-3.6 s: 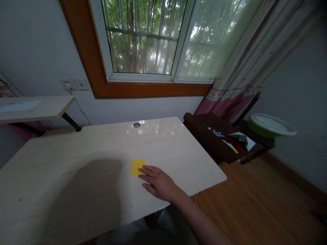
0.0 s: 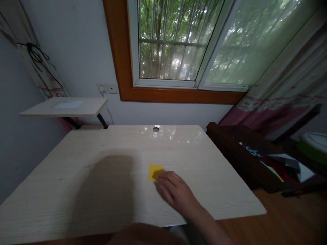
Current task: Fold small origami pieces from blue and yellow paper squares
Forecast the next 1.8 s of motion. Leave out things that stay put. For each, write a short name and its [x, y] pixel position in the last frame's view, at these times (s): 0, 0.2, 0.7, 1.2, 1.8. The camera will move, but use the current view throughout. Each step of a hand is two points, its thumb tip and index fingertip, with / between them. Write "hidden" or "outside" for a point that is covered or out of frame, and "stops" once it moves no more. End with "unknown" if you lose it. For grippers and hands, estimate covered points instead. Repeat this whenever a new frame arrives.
right hand: [162, 186]/[156, 180] [158, 188]/[152, 179] [158, 185]/[152, 177] [160, 184]/[155, 176] [171, 188]/[165, 178]

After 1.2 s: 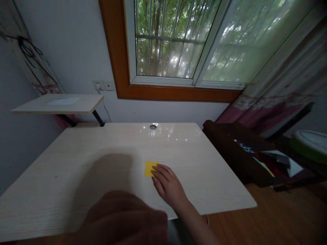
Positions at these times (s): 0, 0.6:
right hand: [157, 180]/[151, 171] [167, 184]/[162, 173]

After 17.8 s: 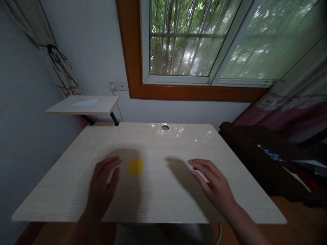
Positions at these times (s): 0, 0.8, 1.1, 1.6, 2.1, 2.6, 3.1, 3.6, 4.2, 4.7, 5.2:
yellow paper square: [136, 167] [122, 155] [123, 154] [120, 152] [120, 153] stops
right hand: [197, 174]/[191, 164] [166, 172]/[161, 165] [169, 170]/[164, 162] [170, 170]/[165, 163] [170, 169]/[165, 163] [175, 174]/[172, 160] [163, 177]/[161, 158] [162, 177]/[161, 158] unknown

